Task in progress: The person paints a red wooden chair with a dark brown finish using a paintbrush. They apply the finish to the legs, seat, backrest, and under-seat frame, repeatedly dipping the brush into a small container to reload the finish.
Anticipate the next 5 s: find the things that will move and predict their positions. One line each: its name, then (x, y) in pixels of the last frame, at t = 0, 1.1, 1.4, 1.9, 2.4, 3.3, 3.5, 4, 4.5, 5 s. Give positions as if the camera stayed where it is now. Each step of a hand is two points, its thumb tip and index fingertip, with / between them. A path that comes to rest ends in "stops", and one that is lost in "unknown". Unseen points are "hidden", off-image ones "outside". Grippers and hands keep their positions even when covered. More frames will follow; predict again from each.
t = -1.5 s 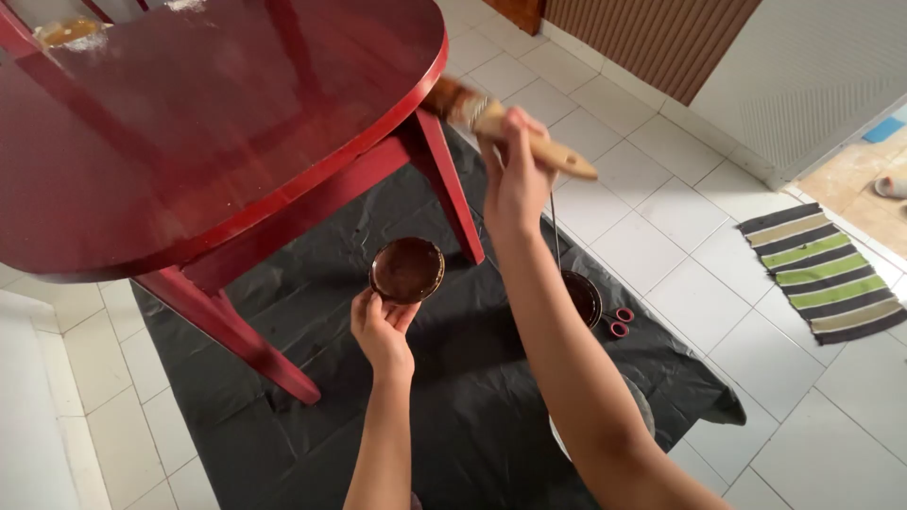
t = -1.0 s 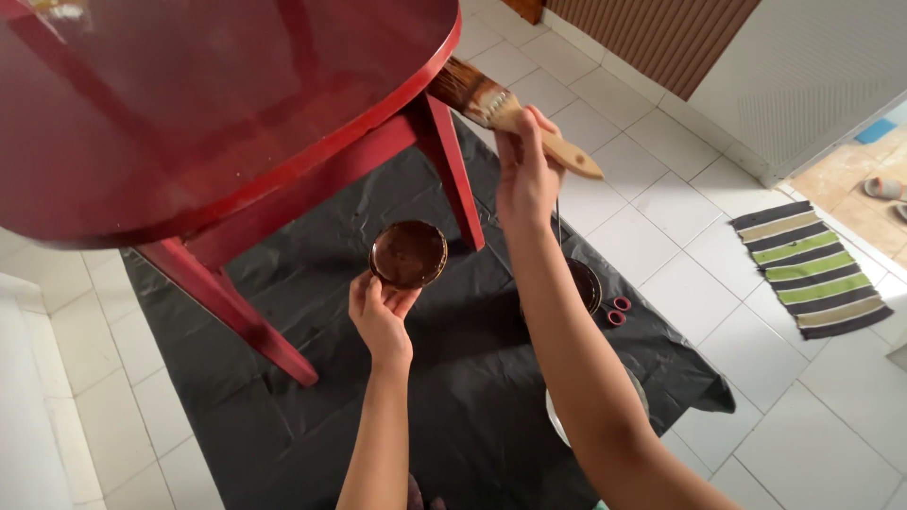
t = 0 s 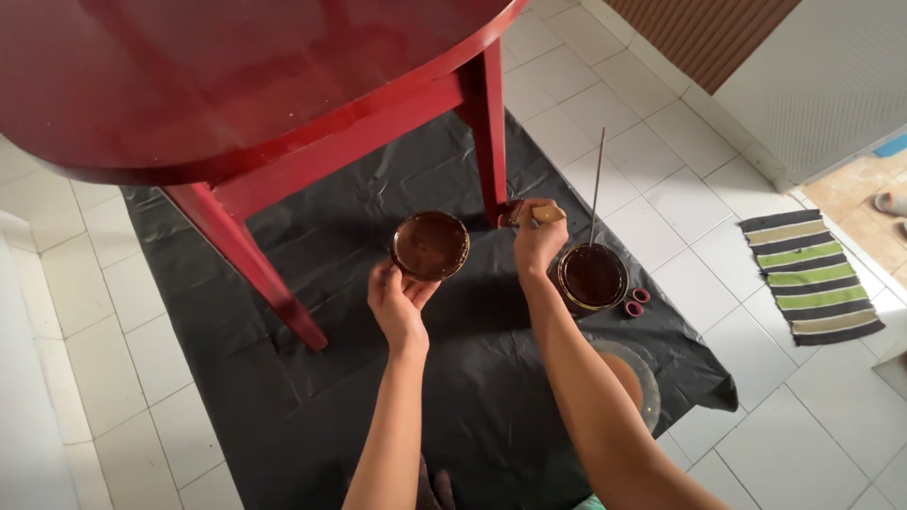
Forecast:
wooden-handled paintbrush: (531, 214) (533, 218) (573, 116) (525, 225) (463, 192) (460, 186) (457, 146) (445, 141) (468, 200) (482, 238)
round tin lid holding brown finish: (429, 245) (433, 254) (433, 256) (415, 280) (393, 312) (396, 321) (400, 324) (408, 323) (416, 322) (417, 320)
left hand: (392, 264)/(400, 254) (396, 272)/(407, 265) (396, 274)/(408, 265) (378, 301)/(390, 291) (356, 336)/(367, 327) (360, 346)/(371, 335) (363, 349)/(375, 338) (371, 349)/(382, 337) (379, 348)/(391, 334) (381, 346)/(391, 333)
right hand: (527, 206)/(529, 205) (535, 208)/(534, 203) (589, 110)/(588, 104) (511, 233)/(512, 222) (467, 212)/(460, 190) (468, 230)/(452, 209) (452, 154)/(440, 135) (437, 147)/(431, 134) (464, 220)/(455, 205) (483, 253)/(472, 240)

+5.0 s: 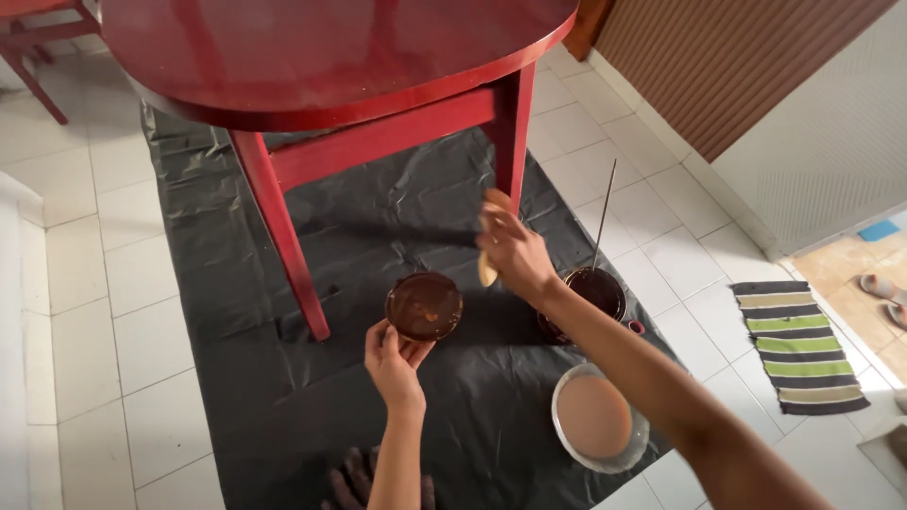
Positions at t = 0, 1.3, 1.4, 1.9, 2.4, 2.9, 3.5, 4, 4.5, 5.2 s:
wooden-handled paintbrush: (492, 237) (472, 260) (469, 264) (473, 253) (474, 248) (578, 149) (539, 223) (571, 144) (622, 231) (862, 226)
round tin lid holding brown finish: (424, 307) (384, 318) (384, 315) (387, 320) (399, 324) (413, 316) (421, 317) (431, 307) (501, 284) (732, 261)
left hand: (388, 327)/(398, 318) (349, 342)/(357, 333) (350, 340)/(358, 331) (352, 345)/(362, 334) (363, 348)/(372, 337) (377, 343)/(387, 330) (380, 339)/(390, 328) (390, 326)/(400, 316) (451, 297)/(463, 288) (694, 274)/(698, 268)
right hand: (491, 251)/(483, 237) (462, 271)/(462, 262) (458, 278)/(458, 268) (462, 256)/(465, 257) (462, 265)/(462, 257) (565, 174)/(566, 173) (545, 217)/(547, 220) (578, 148)/(577, 153) (633, 233)/(634, 230) (886, 223)/(872, 223)

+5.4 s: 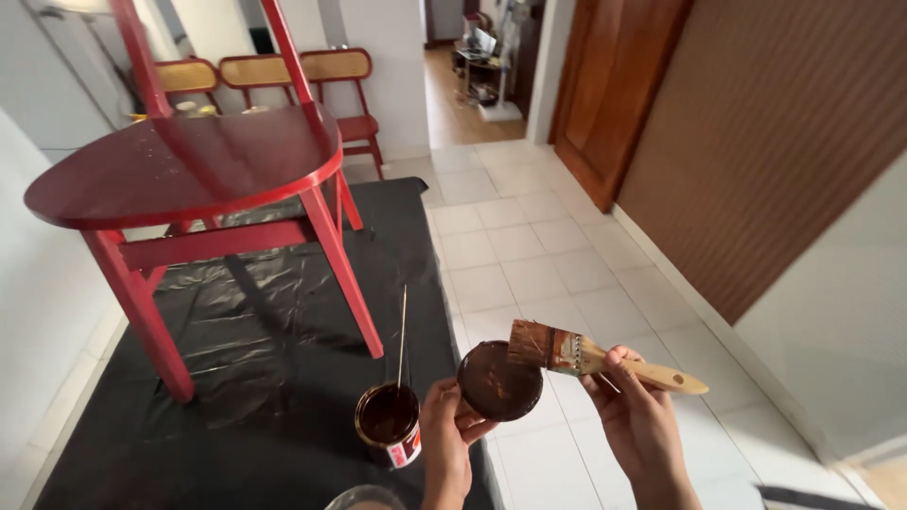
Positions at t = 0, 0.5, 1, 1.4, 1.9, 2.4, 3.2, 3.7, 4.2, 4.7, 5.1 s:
wooden-handled paintbrush: (602, 361) (594, 254) (553, 150) (424, 69) (281, 27) (272, 37) (263, 22) outside outside outside outside
round tin lid holding brown finish: (500, 381) (495, 315) (437, 243) (358, 166) (273, 73) (262, 74) (260, 77) (255, 72) (261, 71) (271, 66) (274, 65)
left hand: (453, 386)/(469, 383) (456, 325)/(464, 324) (401, 260)/(413, 255) (314, 175)/(324, 175) (231, 86)/(245, 85) (218, 82)/(235, 84) (216, 85)/(234, 87) (210, 80)/(231, 81) (217, 79)/(236, 79) (227, 74)/(244, 76) (230, 72)/(244, 74)
right hand: (619, 358)/(608, 357) (612, 246)/(601, 249) (565, 150)/(564, 150) (418, 80)/(417, 74) (292, 44)/(280, 35) (288, 58)/(273, 49) (275, 40)/(262, 30) (266, 7)/outside outside outside outside

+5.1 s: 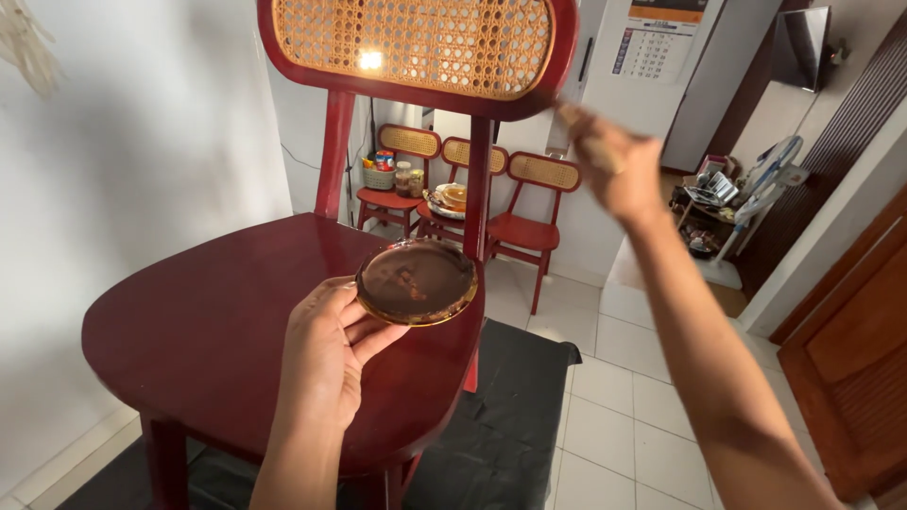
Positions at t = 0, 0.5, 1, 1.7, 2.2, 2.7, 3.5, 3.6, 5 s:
wooden-handled paintbrush: (581, 133) (613, 110) outside (608, 60) outside (605, 10) (580, 125) (533, 157) (439, 135)
round tin lid holding brown finish: (417, 282) (427, 280) (435, 282) (443, 283) (442, 285) (447, 289) (418, 277) (406, 276) (354, 254)
left hand: (347, 281)/(368, 285) (359, 277)/(380, 281) (367, 280)/(387, 284) (374, 280)/(393, 283) (370, 285)/(391, 287) (379, 286)/(398, 291) (344, 278)/(368, 281) (329, 278)/(356, 282) (283, 258)/(309, 255)
right hand: (581, 139)/(576, 140) (606, 120)/(609, 131) outside (605, 44)/(616, 57) outside (598, 9)/(608, 7) (572, 128)/(572, 121) (536, 166)/(525, 151) (441, 144)/(440, 125)

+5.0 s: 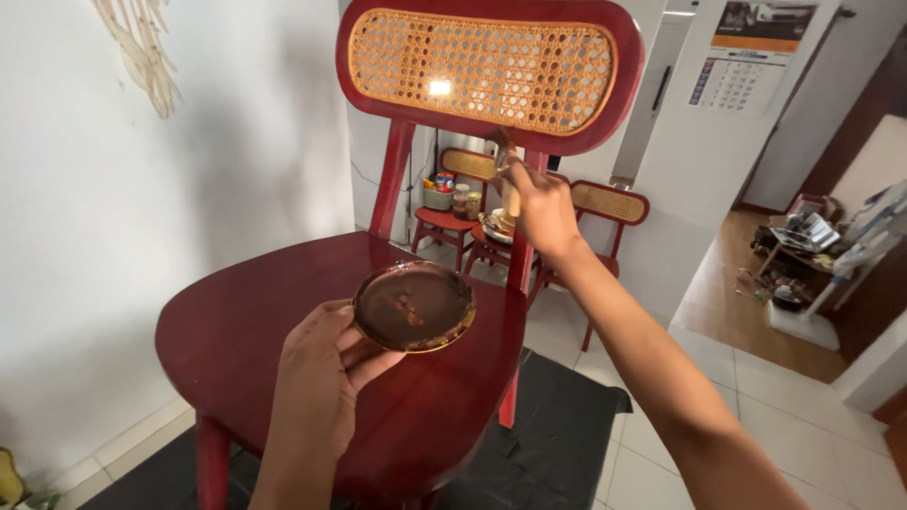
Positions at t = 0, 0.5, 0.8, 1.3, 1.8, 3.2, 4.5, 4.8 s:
wooden-handled paintbrush: (509, 176) (580, 211) (581, 192) (464, 206) (346, 144) (448, 178) (323, 201) (327, 228)
round tin lid holding brown finish: (414, 306) (444, 304) (447, 307) (404, 307) (318, 299) (370, 346) (303, 315) (292, 312)
left hand: (343, 307)/(368, 304) (376, 301)/(399, 304) (376, 306)/(398, 307) (326, 309)/(361, 309) (232, 311)/(269, 302) (272, 351)/(314, 345) (207, 330)/(253, 320) (193, 335)/(238, 319)
right hand: (509, 184)/(511, 166) (587, 227)/(586, 202) (589, 220)/(584, 185) (478, 228)/(462, 215) (363, 155)/(341, 137) (453, 187)/(432, 163) (305, 221)/(330, 206) (326, 235)/(333, 230)

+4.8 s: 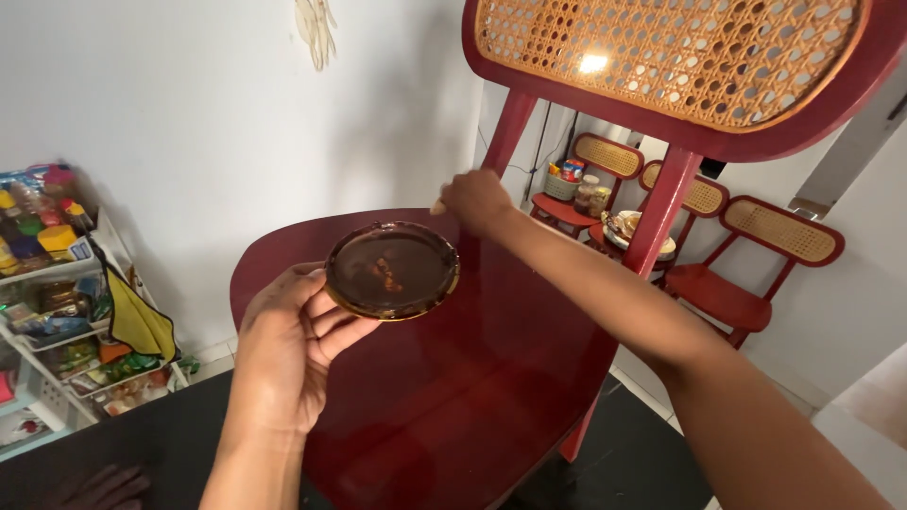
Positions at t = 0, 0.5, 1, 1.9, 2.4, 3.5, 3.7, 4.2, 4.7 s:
wooden-handled paintbrush: (451, 201) (499, 173) (758, 289) (591, 158) (550, 145) (487, 167) (496, 225) (479, 248) (530, 227)
round tin lid holding brown finish: (393, 271) (378, 268) (458, 289) (646, 285) (638, 263) (593, 321) (616, 314) (625, 324) (638, 354)
left hand: (309, 270)/(347, 266) (293, 272)/(332, 270) (384, 277)/(421, 279) (604, 277)/(611, 277) (604, 270)/(606, 261) (580, 343)/(568, 334) (591, 337)/(589, 326) (604, 349)/(597, 338) (621, 388)/(619, 373)
right hand: (448, 207)/(455, 204) (511, 194)/(498, 174) (782, 297)/(780, 288) (585, 155)/(578, 140) (544, 157)/(545, 139) (482, 168)/(477, 165) (492, 231)/(488, 220) (479, 256)/(471, 249) (533, 223)/(523, 223)

